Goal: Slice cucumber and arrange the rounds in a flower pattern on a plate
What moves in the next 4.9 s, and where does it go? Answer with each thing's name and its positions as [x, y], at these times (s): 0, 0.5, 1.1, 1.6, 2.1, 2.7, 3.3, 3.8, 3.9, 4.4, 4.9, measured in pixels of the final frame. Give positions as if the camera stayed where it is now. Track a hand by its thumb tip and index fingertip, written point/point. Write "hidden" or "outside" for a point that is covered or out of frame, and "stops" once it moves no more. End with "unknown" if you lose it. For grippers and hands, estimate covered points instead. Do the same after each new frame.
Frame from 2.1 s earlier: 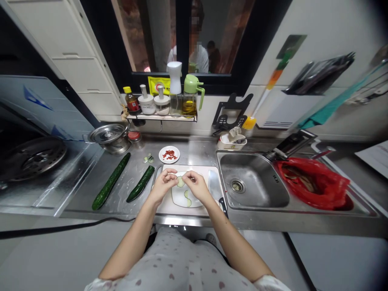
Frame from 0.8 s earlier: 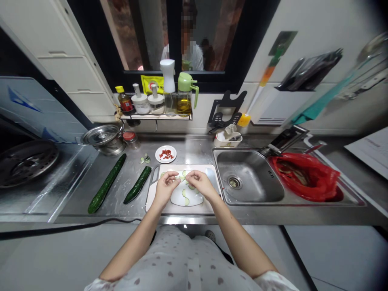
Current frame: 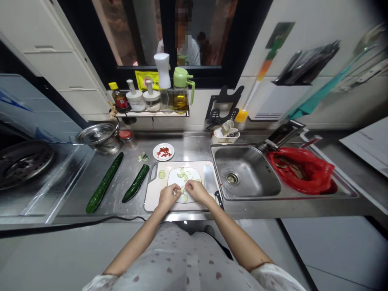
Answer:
left hand: [179, 192]/[180, 190] [180, 193]/[180, 193] [183, 191]/[181, 192] [183, 192]/[179, 192] [183, 192]/[179, 191] [184, 192]/[179, 190] [183, 192]/[179, 190] [183, 192]/[180, 192] [183, 191]/[180, 192] [164, 179]/[161, 176] [162, 176]/[160, 174]

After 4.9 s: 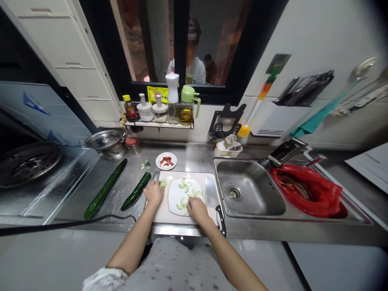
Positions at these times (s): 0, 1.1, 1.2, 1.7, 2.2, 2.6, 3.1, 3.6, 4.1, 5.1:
thin cucumber slice: [162, 184] [182, 185] [180, 187] [177, 192] [177, 191] [178, 192] [175, 191] stops
left hand: [162, 185]/[161, 183] [180, 187]/[179, 184] [181, 189]/[181, 184] [176, 187]/[176, 192] [176, 190]/[175, 186] [179, 193]/[177, 184] [175, 193]/[174, 184] [172, 191]/[175, 184] [173, 191]/[174, 187] [173, 192]/[174, 188]
right hand: [189, 203]/[189, 204] [184, 188]/[182, 183] [183, 188]/[180, 186] [180, 187]/[178, 190] [178, 192]/[177, 193] [181, 195]/[181, 197] [178, 195]/[177, 197] [177, 192]/[176, 194] [177, 197]/[176, 197] [178, 197]/[178, 196]

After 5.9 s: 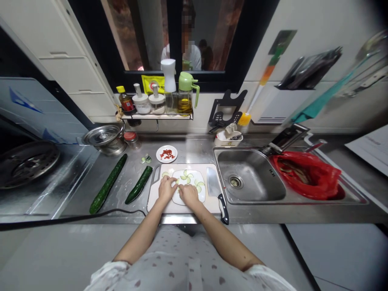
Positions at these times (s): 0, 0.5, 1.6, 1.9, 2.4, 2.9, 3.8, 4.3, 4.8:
thin cucumber slice: [165, 175] [166, 175] [168, 173] [174, 175] [179, 178] stops
left hand: [176, 184]/[176, 180] [166, 179]/[163, 174] [167, 172]/[166, 169] [173, 173]/[172, 171] [174, 172]/[177, 176] [176, 177]/[182, 183] [180, 181]/[176, 172] [179, 181]/[175, 175] [176, 184]/[174, 181]
right hand: [181, 188]/[181, 188] [187, 188]/[184, 187] [191, 183]/[188, 182] [187, 174]/[186, 173] [182, 175]/[182, 176] [183, 177]/[183, 179] [182, 181]/[184, 182] stops

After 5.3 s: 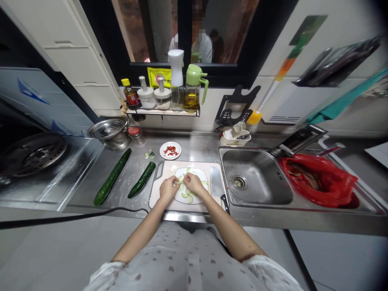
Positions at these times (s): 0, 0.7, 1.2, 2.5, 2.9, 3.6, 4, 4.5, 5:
left hand: [178, 184]/[178, 181] [179, 183]/[178, 182] [179, 184]/[178, 181] [177, 183]/[175, 180] [179, 181]/[177, 177] [175, 184]/[174, 180] [170, 185]/[171, 182] [173, 190]/[173, 187] [169, 189]/[168, 186]
right hand: [185, 180]/[184, 180] [185, 180]/[185, 180] [185, 179]/[185, 179] [186, 179]/[186, 180] [192, 180]/[192, 181] [199, 184]/[198, 187] [199, 180]/[197, 183] [184, 150]/[182, 151] [179, 150]/[177, 151]

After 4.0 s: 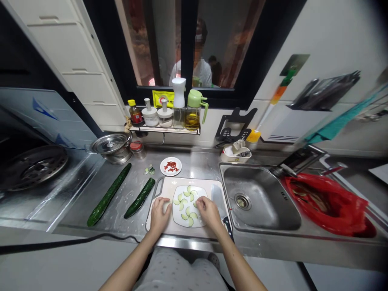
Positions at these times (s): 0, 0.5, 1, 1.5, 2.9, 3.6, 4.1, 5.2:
small red chili piece: hidden hidden hidden [177, 167] [190, 193] stops
left hand: [169, 205]/[169, 202] [171, 211]/[171, 207] [167, 210]/[166, 206] [167, 209]/[167, 205] [187, 191]/[183, 183] [187, 192]/[183, 183] [186, 190]/[183, 183] [164, 166]/[165, 165]
right hand: [198, 200]/[197, 203] [184, 167]/[182, 167] [178, 166]/[177, 166] [179, 165]/[178, 166] [194, 193]/[192, 194] [193, 193]/[192, 193] [193, 192]/[192, 193] [205, 202]/[203, 202]

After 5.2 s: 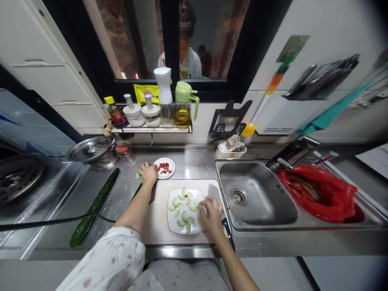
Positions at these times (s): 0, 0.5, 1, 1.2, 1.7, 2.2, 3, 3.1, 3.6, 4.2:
small red chili piece: hidden [157, 171] [165, 171] [176, 180] [195, 206] [197, 208] [193, 205] [194, 206] [196, 206] [198, 207]
left hand: [156, 168]/[157, 167] [154, 168]/[155, 168] [166, 170]/[165, 169] [175, 180]/[174, 179] [195, 207]/[194, 205] [195, 211]/[196, 207] [192, 205]/[192, 202] stops

